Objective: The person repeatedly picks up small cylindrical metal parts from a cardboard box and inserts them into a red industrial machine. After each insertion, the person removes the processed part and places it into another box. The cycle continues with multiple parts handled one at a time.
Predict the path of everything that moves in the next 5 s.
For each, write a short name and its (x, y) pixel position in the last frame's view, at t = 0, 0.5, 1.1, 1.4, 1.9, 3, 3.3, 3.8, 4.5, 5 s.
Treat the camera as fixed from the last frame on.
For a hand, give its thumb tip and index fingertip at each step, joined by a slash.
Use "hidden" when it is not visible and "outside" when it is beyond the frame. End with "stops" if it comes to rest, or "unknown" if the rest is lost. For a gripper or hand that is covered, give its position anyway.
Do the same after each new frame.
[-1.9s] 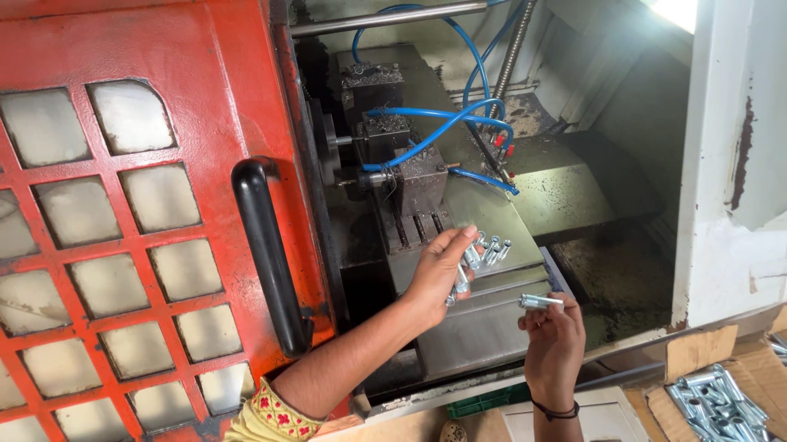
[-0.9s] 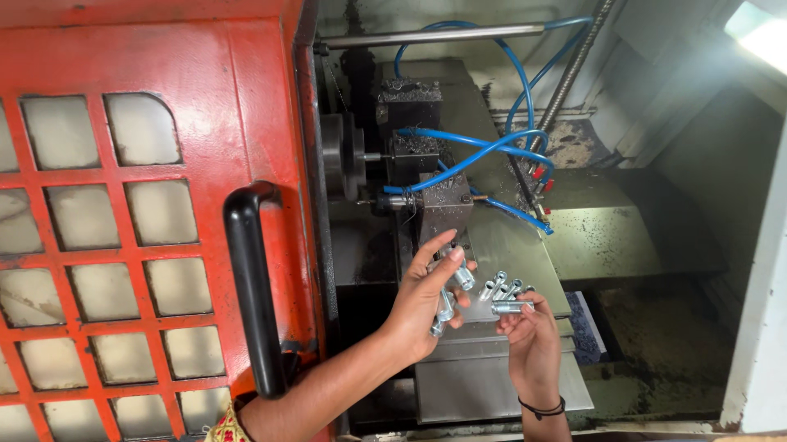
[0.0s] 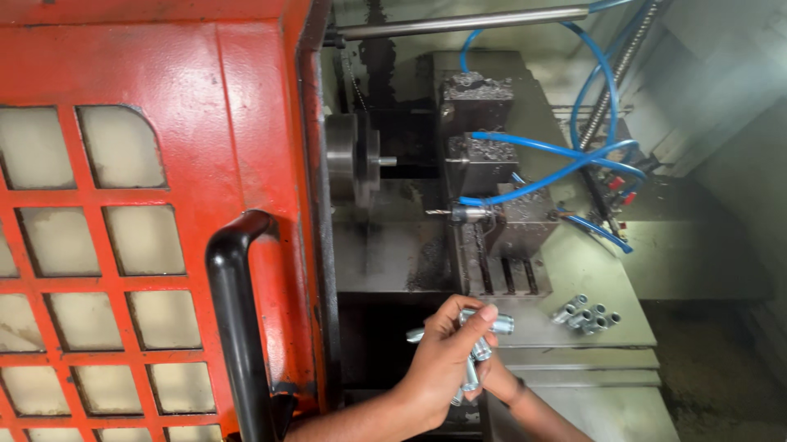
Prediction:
handful of silver metal sleeves: (475, 344) (458, 314) (465, 317) (466, 318) (472, 311) (467, 354) (469, 358) (485, 375) (525, 372) (524, 369)
silver metal sleeve: (387, 161) (387, 161) hidden hidden hidden (540, 349) outside hidden hidden hidden
silver metal sleeve: (417, 334) (405, 177) (387, 156) (379, 158) (378, 158) (419, 181) stops
silver metal sleeve: hidden hidden hidden hidden hidden hidden hidden hidden (573, 356) (662, 396)
left hand: (489, 310)/(489, 319) (456, 283)/(465, 293) (466, 284)/(473, 296) (467, 284)/(473, 297) (471, 282)/(480, 293) (470, 308)/(479, 310) (478, 312)/(484, 316) (502, 335)/(507, 339) (556, 349)/(550, 338) (545, 337)/(550, 334)
right hand: (447, 343)/(443, 336) (412, 175)/(413, 172) (401, 161)/(402, 154) (395, 162)/(391, 154) (391, 160)/(389, 151) (572, 380)/(560, 361) outside outside (569, 362)/(568, 332) (670, 410)/(649, 384)

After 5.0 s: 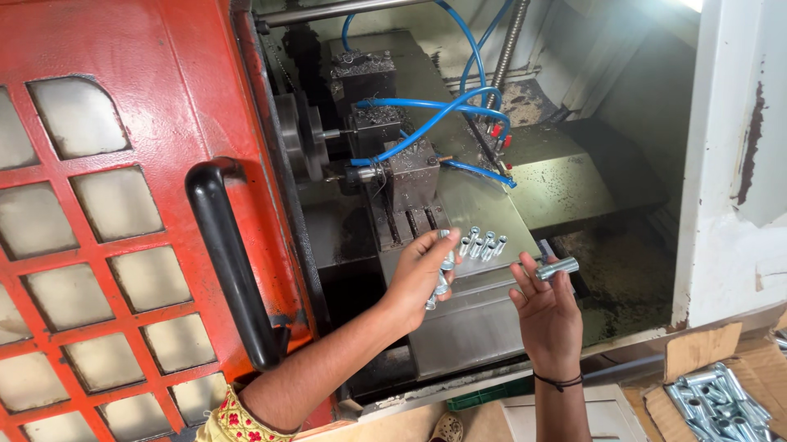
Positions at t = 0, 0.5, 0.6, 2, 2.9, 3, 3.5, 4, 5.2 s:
handful of silver metal sleeves: (441, 270) (435, 269) (435, 266) (433, 260) (444, 255) (441, 249) (427, 229) stops
silver metal sleeve: (331, 134) (331, 134) (331, 134) (331, 134) (331, 134) (331, 134) (317, 119) hidden hidden
silver metal sleeve: (557, 268) (558, 283) (559, 286) (551, 300) (356, 231) (350, 196) (341, 116) (330, 132) (325, 131)
left hand: (452, 236)/(459, 237) (438, 238)/(450, 229) (437, 233)/(449, 231) (436, 219)/(432, 240) (456, 236)/(452, 249) (451, 230)/(451, 240) (429, 212)/(431, 218) (433, 214)/(438, 223) (424, 211)/(431, 222)
right hand: (564, 276)/(547, 262) (568, 288)/(553, 275) (570, 292)/(552, 277) (569, 303)/(545, 292) (358, 232)/(361, 225) (351, 202)/(354, 196) (354, 116)/(349, 117) (342, 134)/(336, 127) (332, 127)/(332, 114)

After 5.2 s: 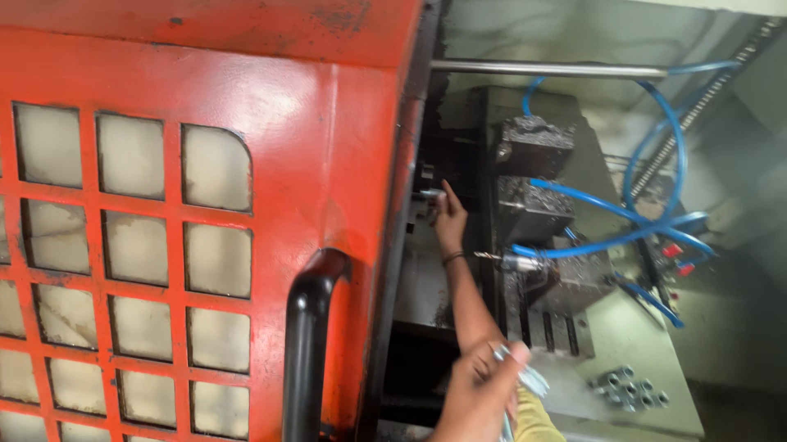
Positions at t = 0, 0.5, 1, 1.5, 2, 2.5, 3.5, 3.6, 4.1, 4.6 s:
handful of silver metal sleeves: (519, 378) (505, 417) (508, 441) outside outside outside outside outside outside outside
silver metal sleeve: (430, 194) (445, 203) stops
left hand: (520, 351)/(523, 363) (518, 366)/(521, 383) (533, 401)/(536, 413) outside (571, 433)/(558, 420) (558, 432)/(560, 415) (563, 414)/outside (562, 416)/(552, 439) outside/(565, 431) (571, 420)/outside
right hand: (438, 188)/(443, 173) outside outside outside outside/(576, 439) outside outside outside outside outside

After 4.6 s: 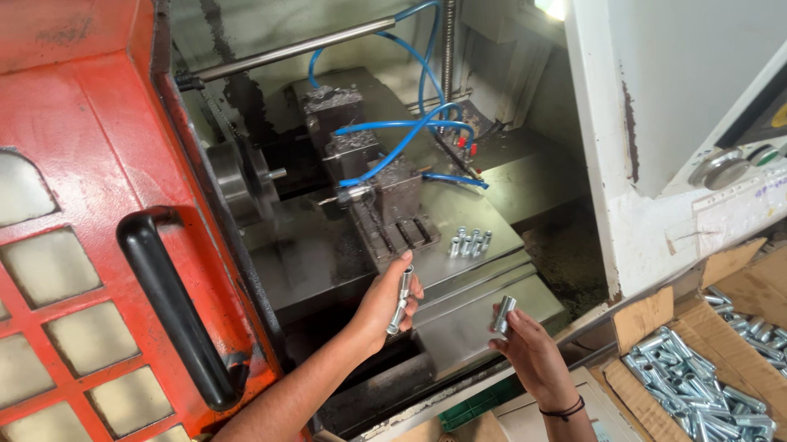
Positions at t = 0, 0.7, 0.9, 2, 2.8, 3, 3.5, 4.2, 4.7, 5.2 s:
handful of silver metal sleeves: (401, 301) (394, 249) (395, 249) (408, 263) (412, 259) (413, 258) (380, 251) (393, 281) (398, 284) (423, 284)
silver metal sleeve: (504, 314) (327, 257) (303, 216) (272, 179) (272, 180) (269, 177) (277, 174) stops
left hand: (406, 254)/(411, 294) (409, 243)/(404, 245) (407, 255)/(397, 244) (404, 266)/(408, 251) unknown
right hand: (514, 311)/(498, 311) (327, 258)/(329, 250) (299, 209)/(301, 205) (281, 169)/(274, 169) (275, 171)/(272, 165) (270, 164)/(267, 156) (396, 248)/(391, 245) (782, 250)/(777, 223) (738, 201)/(751, 159) (434, 314)/(424, 258)

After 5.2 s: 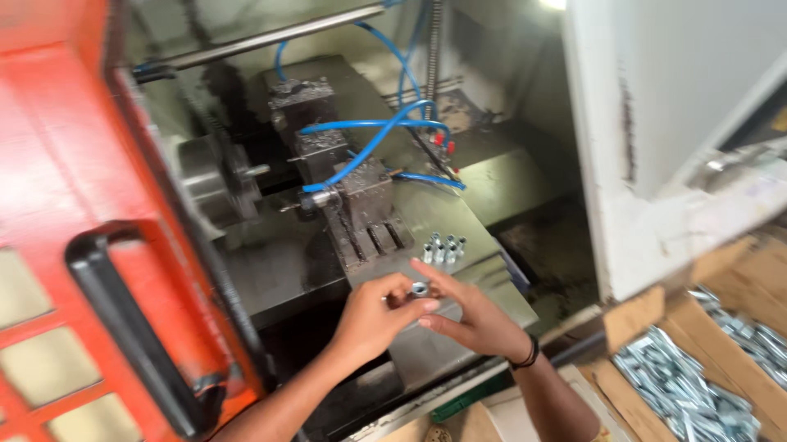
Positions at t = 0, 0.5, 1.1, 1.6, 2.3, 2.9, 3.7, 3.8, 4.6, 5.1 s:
handful of silver metal sleeves: (412, 293) (379, 283) (375, 292) (373, 259) (365, 247) (362, 247) (396, 271) (392, 268) (401, 269) (405, 273)
silver metal sleeve: (419, 290) (412, 263) (423, 243) (426, 242) (431, 247) (434, 247) (326, 295) (308, 267) (264, 157) (250, 169)
left hand: (433, 305)/(410, 303) (386, 276)/(378, 254) (376, 264)/(382, 255) (392, 267)/(371, 240) (378, 251)/(367, 228) (373, 248)/(363, 225) (403, 278)/(405, 257) (402, 274)/(403, 251) (408, 275)/(408, 254) (413, 276)/(412, 255)
right hand: (423, 324)/(413, 264) (413, 276)/(406, 245) (424, 253)/(419, 226) (426, 254)/(421, 226) (431, 256)/(425, 230) (435, 254)/(425, 228) (344, 304)/(331, 297) (312, 280)/(306, 272) (281, 157)/(279, 149) (264, 162)/(256, 163)

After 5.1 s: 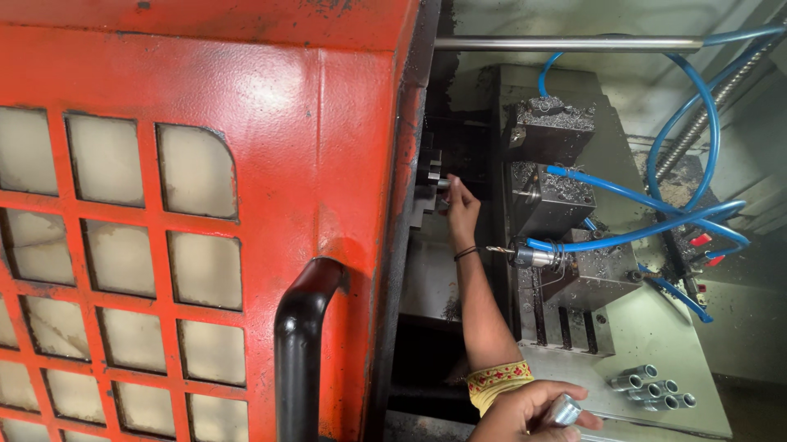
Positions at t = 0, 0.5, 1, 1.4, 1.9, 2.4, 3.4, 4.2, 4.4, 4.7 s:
handful of silver metal sleeves: (563, 413) (573, 409) (548, 384) (519, 371) (538, 395) (524, 431) outside outside outside outside
silver metal sleeve: (441, 184) (443, 183) (448, 186) (458, 202) (458, 202) hidden hidden hidden hidden hidden
left hand: (574, 429)/(582, 395) (585, 416)/(601, 395) (558, 401)/(565, 364) (531, 383)/(533, 341) (543, 415)/(552, 379) outside/(530, 405) outside outside outside outside
right hand: (454, 177)/(445, 172) (449, 185)/(448, 172) (446, 187)/(454, 170) (562, 383)/(559, 372) outside outside outside outside outside outside

